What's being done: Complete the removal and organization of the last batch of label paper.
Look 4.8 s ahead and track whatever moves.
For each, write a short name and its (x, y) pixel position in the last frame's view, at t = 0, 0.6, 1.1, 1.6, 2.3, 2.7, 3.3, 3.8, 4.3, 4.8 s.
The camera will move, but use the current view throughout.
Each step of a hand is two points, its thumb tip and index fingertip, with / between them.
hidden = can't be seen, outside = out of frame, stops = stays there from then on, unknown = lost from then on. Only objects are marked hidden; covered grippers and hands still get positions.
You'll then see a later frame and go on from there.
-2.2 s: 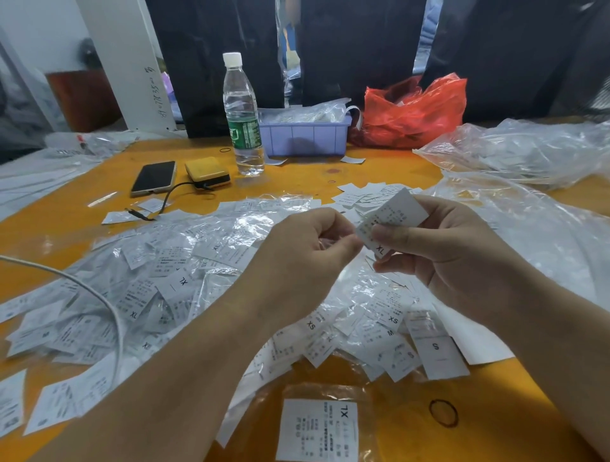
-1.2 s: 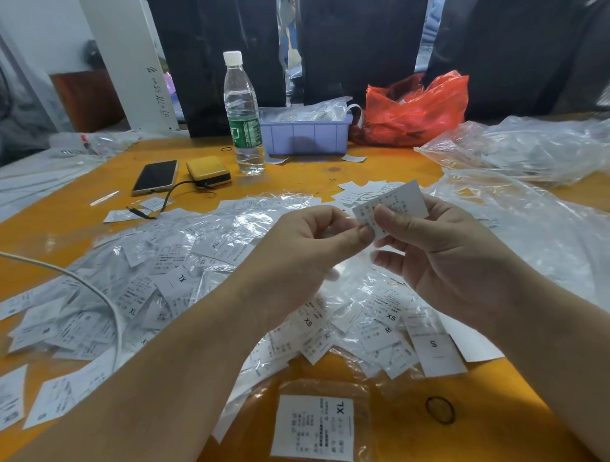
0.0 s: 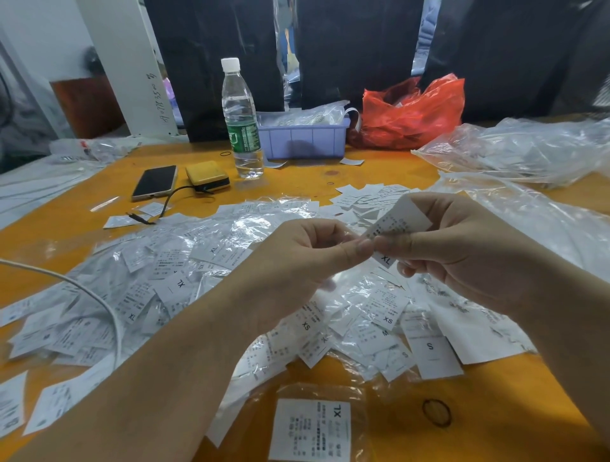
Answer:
white XL paper label: (397, 227) (404, 224) (400, 237) (391, 230) (403, 219) (398, 224) (393, 228) (393, 227) (382, 227) (381, 227)
left hand: (380, 246)/(373, 259) (379, 251)/(372, 260) (385, 260)/(373, 270) (382, 263)/(376, 270) (370, 238)/(373, 255) (376, 249)/(376, 262) (373, 262)/(374, 268) (353, 266)/(366, 248) (356, 265)/(365, 261) (361, 250)/(361, 260)
right hand: (380, 259)/(377, 247) (391, 257)/(391, 243) (383, 275)/(390, 262) (375, 254)/(375, 248) (378, 255)/(390, 233) (375, 256)/(379, 249) (372, 263)/(365, 254) (373, 258)/(372, 245) (360, 256)/(359, 242) (382, 254)/(356, 248)

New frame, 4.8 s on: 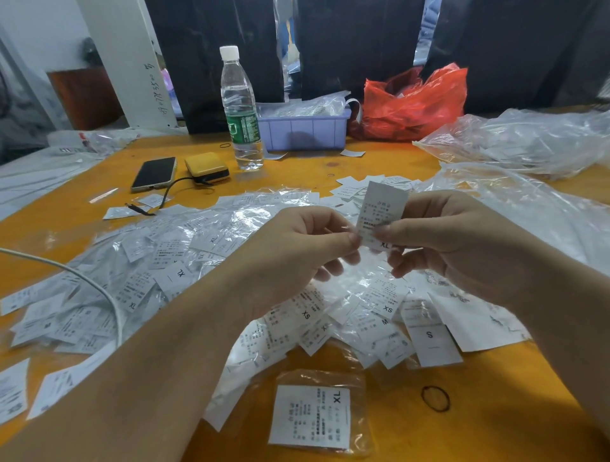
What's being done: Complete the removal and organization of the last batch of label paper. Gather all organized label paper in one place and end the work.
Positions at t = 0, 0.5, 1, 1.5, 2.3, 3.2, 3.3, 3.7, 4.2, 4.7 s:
white XL paper label: (381, 215) (373, 215) (363, 220) (341, 235) hidden (355, 247) (350, 243) (345, 249) (340, 254) (352, 272)
left hand: (361, 239)/(361, 248) (359, 238)/(362, 243) (359, 227)/(358, 231) (353, 222)/(355, 223) (320, 255)/(330, 231) (358, 219)/(343, 214) (358, 219)/(339, 199) (347, 204)/(342, 223) (323, 227)/(335, 230) (335, 244)/(344, 253)
right hand: (382, 242)/(356, 237) (379, 217)/(370, 227) (370, 209)/(370, 213) (369, 212)/(362, 213) (423, 228)/(394, 229) (372, 227)/(370, 236) (369, 231)/(365, 240) (366, 239)/(368, 251) (371, 236)/(367, 231) (402, 228)/(402, 235)

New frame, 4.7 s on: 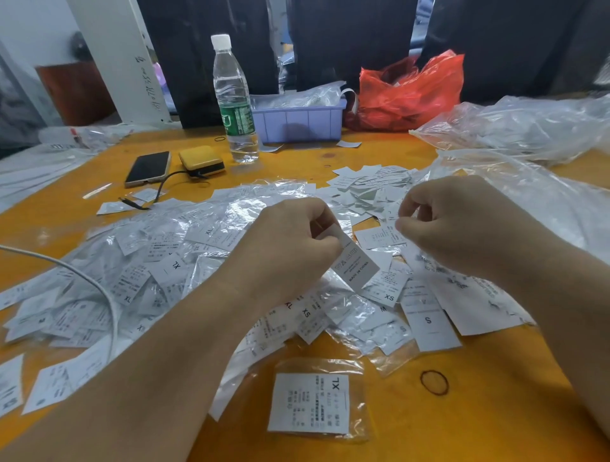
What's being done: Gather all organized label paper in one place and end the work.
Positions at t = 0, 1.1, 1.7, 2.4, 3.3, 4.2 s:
white XL paper label: (350, 260) (362, 268) (366, 272) (368, 272) (370, 249) (366, 247)
left hand: (332, 232)/(341, 241) (344, 234)/(348, 252) (349, 239)/(350, 255) (350, 237)/(349, 256) (352, 221)/(355, 239) (350, 219)/(354, 238)
right hand: (399, 215)/(399, 222) (397, 242)/(409, 242) (389, 244)/(405, 239) (387, 241)/(402, 236) (444, 212)/(403, 191) (454, 199)/(425, 173)

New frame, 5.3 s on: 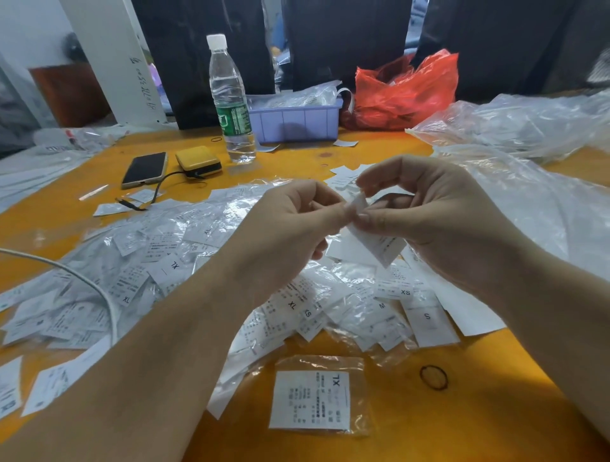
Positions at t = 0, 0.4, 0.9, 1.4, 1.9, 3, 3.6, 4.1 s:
white XL paper label: (378, 236) (385, 245) (369, 256) (379, 254) (378, 263) (391, 225) (387, 239) (396, 228)
small clear plastic bag: (348, 233) (340, 224) (337, 204) (328, 214) (335, 225) (332, 196) (327, 207) (341, 199)
left hand: (356, 203)/(349, 219) (332, 196)/(338, 201) (318, 172)/(323, 174) (326, 184)/(320, 164) (360, 222)/(352, 180) (341, 200)/(334, 212) (353, 214)/(346, 212) (363, 216)/(357, 225)
right hand: (357, 227)/(354, 189) (350, 234)/(349, 199) (344, 232)/(343, 240) (346, 226)/(344, 234) (341, 243)/(342, 245) (384, 234)/(364, 177) (376, 219)/(360, 198) (376, 205)/(368, 181)

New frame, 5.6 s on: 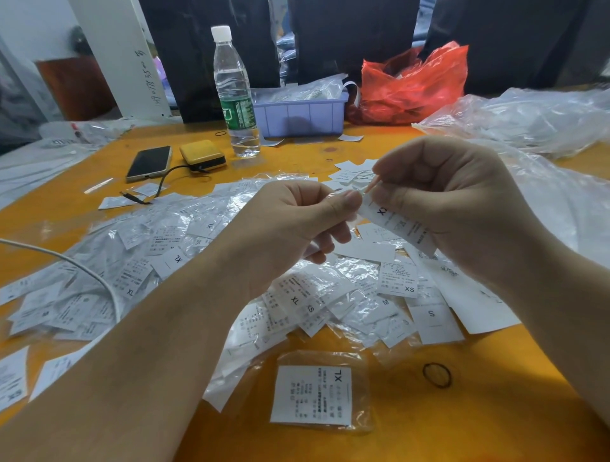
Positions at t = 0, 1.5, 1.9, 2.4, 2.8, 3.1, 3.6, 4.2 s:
white XL paper label: (396, 221) (375, 257) (376, 237) (375, 255) (372, 258) (369, 257) (366, 267) (378, 247)
small clear plastic bag: (343, 194) (334, 211) (334, 203) (339, 203) (339, 207) (328, 208) stops
left hand: (364, 197)/(356, 226) (372, 209)/(347, 228) (360, 199)/(353, 222) (371, 205)/(356, 220) (374, 206)/(356, 222) (374, 203)/(345, 226) (376, 191)/(325, 235) (376, 205)/(356, 223)
right hand: (372, 193)/(374, 173) (352, 241)/(343, 240) (356, 224)/(354, 233) (353, 237)/(349, 239) (346, 243)/(338, 240) (348, 242)/(331, 236) (343, 251)/(341, 260) (362, 237)/(350, 243)

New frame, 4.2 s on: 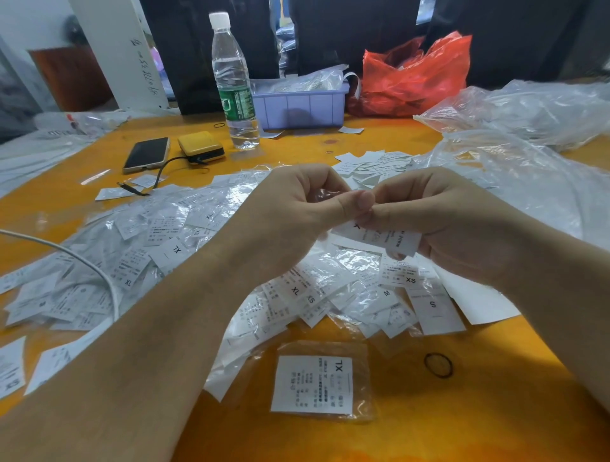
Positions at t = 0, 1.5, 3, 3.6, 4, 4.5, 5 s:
white XL paper label: (379, 236) (390, 199) (388, 196) (386, 204) (390, 194) (390, 188) (387, 205)
small clear plastic bag: (327, 196) (332, 183) (329, 185) (327, 189) (334, 188) (333, 192) (339, 195)
left hand: (378, 193)/(357, 213) (336, 194)/(347, 217) (364, 200)/(350, 212) (367, 216)/(358, 213) (335, 199)/(359, 205) (355, 203)/(349, 208) (355, 197)/(354, 206)
right hand: (364, 226)/(350, 233) (372, 190)/(377, 200) (369, 179)/(367, 196) (364, 186)/(367, 204) (372, 175)/(371, 192) (375, 172)/(376, 191) (368, 200)/(368, 212)

